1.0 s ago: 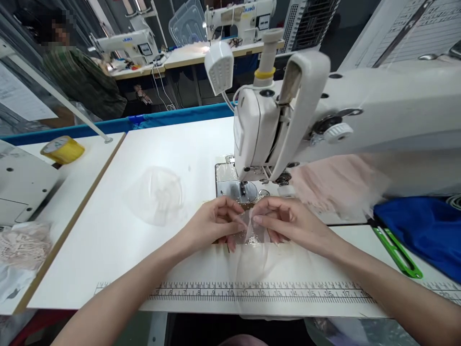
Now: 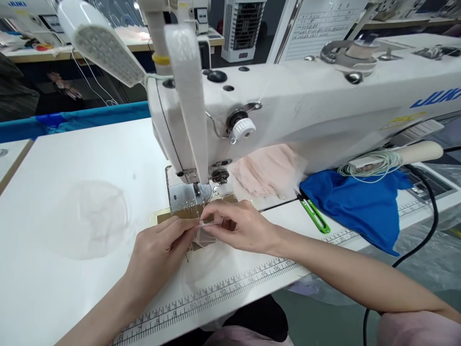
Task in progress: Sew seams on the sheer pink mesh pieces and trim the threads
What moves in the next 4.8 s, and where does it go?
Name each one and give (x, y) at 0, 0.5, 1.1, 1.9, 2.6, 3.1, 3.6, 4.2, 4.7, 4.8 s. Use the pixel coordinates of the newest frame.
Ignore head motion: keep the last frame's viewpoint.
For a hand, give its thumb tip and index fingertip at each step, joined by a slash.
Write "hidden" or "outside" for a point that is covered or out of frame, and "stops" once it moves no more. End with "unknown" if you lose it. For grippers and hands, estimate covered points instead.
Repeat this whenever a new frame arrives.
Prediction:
sheer pink mesh piece: (205, 250) (204, 250) (208, 255) (209, 236) (211, 226) (211, 225) (211, 224) (207, 220) (209, 204) (210, 203)
left hand: (193, 228)/(199, 227) (193, 229)/(198, 230) (197, 233)/(205, 230) (197, 225)/(195, 215) (201, 220)/(204, 204) (201, 221)/(204, 205) (201, 220)/(203, 204) (200, 220)/(203, 206) (201, 204)/(208, 205) (202, 205)/(208, 208)
right hand: (208, 225)/(202, 223) (210, 229)/(204, 228) (215, 233)/(209, 238) (207, 209)/(206, 215) (206, 206)/(206, 197) (208, 203)/(208, 199) (210, 202)/(204, 194) (215, 231)/(219, 228) (216, 209)/(208, 204) (218, 201)/(208, 203)

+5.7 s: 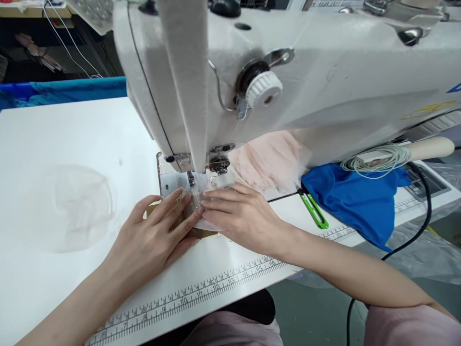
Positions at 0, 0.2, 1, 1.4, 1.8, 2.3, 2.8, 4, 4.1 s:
sheer pink mesh piece: (196, 198) (196, 197) (197, 194) (196, 197) (195, 196) (193, 193) (191, 191) (175, 202) (182, 199)
left hand: (193, 232)/(201, 209) (194, 231)/(201, 208) (189, 216)/(197, 190) (189, 220)/(195, 198) (187, 216)/(195, 196) (187, 213)/(195, 190) (189, 211)/(192, 187) (152, 195)/(160, 171) (167, 203)/(175, 181)
right hand: (211, 214)/(207, 219) (211, 213)/(208, 217) (203, 204)/(199, 198) (199, 217)/(196, 197) (198, 213)/(195, 194) (198, 208)/(195, 190) (197, 207)/(193, 187) (214, 212)/(193, 211) (207, 217)/(189, 215)

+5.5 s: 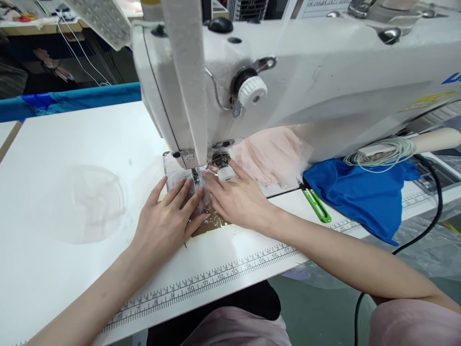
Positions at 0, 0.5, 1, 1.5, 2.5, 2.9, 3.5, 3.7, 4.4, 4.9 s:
sheer pink mesh piece: (191, 190) (187, 186) (188, 186) (196, 189) (189, 184) (190, 183) (188, 181) (190, 181) (187, 182) (185, 180)
left hand: (206, 211)/(203, 189) (183, 211)/(194, 207) (187, 204)/(193, 201) (204, 185)/(198, 185) (193, 211)/(204, 197) (194, 209)/(204, 196) (192, 207)/(202, 194) (192, 206)/(202, 191) (192, 212)/(201, 199) (193, 206)/(199, 193)
right hand: (214, 193)/(205, 183) (219, 197)/(199, 195) (205, 191)/(202, 194) (203, 182)/(201, 181) (210, 201)/(207, 209) (210, 199)/(207, 206) (212, 194)/(206, 201) (211, 191)/(205, 199) (206, 196)/(200, 193) (203, 193)/(199, 186)

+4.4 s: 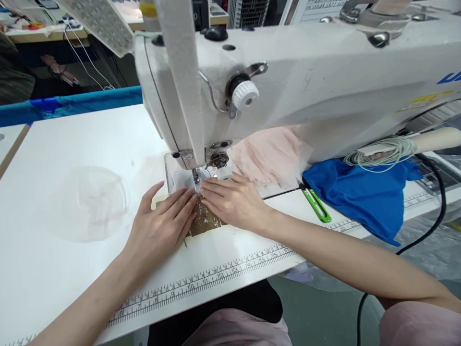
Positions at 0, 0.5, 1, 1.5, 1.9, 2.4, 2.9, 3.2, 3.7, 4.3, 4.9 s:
sheer pink mesh piece: (187, 183) (185, 180) (180, 177) (161, 186) (175, 191) (181, 206) (188, 211) (179, 218) (177, 239) (210, 242) (179, 247)
green thread snips: (316, 203) (316, 203) (316, 203) (316, 203) (316, 203) (316, 203) (316, 203) (316, 203) (316, 203) (316, 203) (313, 189)
left hand: (192, 211)/(200, 199) (192, 206)/(199, 193) (194, 202)/(196, 185) (158, 200)/(169, 188) (182, 219)/(186, 210) (179, 244)/(197, 228) (179, 224)/(190, 209) (91, 191)/(101, 187) (73, 215)/(77, 200) (219, 224)/(220, 209) (182, 218)/(196, 213)
right hand: (205, 196)/(200, 193) (202, 193)/(199, 186) (207, 193)/(203, 186) (205, 194)/(197, 188) (201, 203)/(190, 197) (200, 208)/(195, 207) (198, 213)/(198, 213) (199, 222)/(201, 220) (198, 274)/(196, 268) (271, 232)/(260, 228) (333, 198)/(316, 184)

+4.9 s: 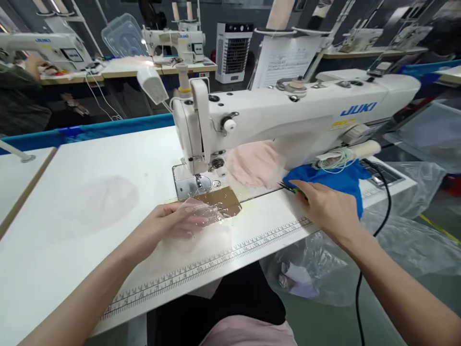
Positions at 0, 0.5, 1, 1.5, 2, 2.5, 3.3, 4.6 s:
sheer pink mesh piece: (193, 227) (188, 234) (193, 236) (189, 236) (196, 238) (192, 250) stops
green thread snips: (292, 188) (247, 194) (294, 195) (281, 203) (232, 202) (218, 215) (215, 219) (216, 218)
left hand: (197, 202)/(203, 205) (188, 206)/(201, 208) (186, 207)/(199, 207) (188, 208)/(202, 208) (197, 234)/(207, 228) (200, 223)/(205, 227) stops
right hand: (304, 191)/(292, 183) (252, 194)/(239, 190) (283, 193)/(274, 190) (262, 199)/(256, 197) (211, 207)/(220, 216) (204, 223)/(201, 208) (211, 222)/(204, 210) (212, 222)/(205, 209)

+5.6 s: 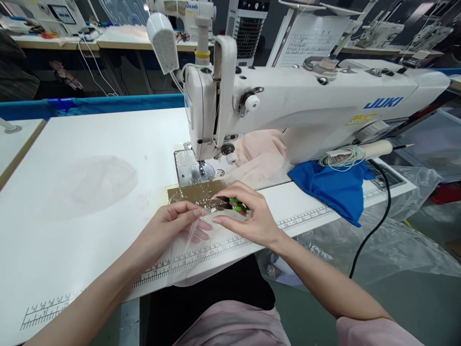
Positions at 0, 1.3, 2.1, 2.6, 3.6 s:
sheer pink mesh piece: (196, 238) (201, 239) (222, 226) (221, 231) (222, 233)
green thread snips: (230, 204) (231, 202) (265, 191) (245, 194) (252, 204)
left hand: (207, 208)/(206, 217) (211, 214)/(206, 222) (213, 233)/(209, 236) (225, 230)/(221, 238) (219, 243)/(211, 242)
right hand: (213, 219)/(213, 200) (227, 197)/(218, 200) (246, 191)/(253, 200) (224, 198)/(230, 205) (235, 216)/(242, 219)

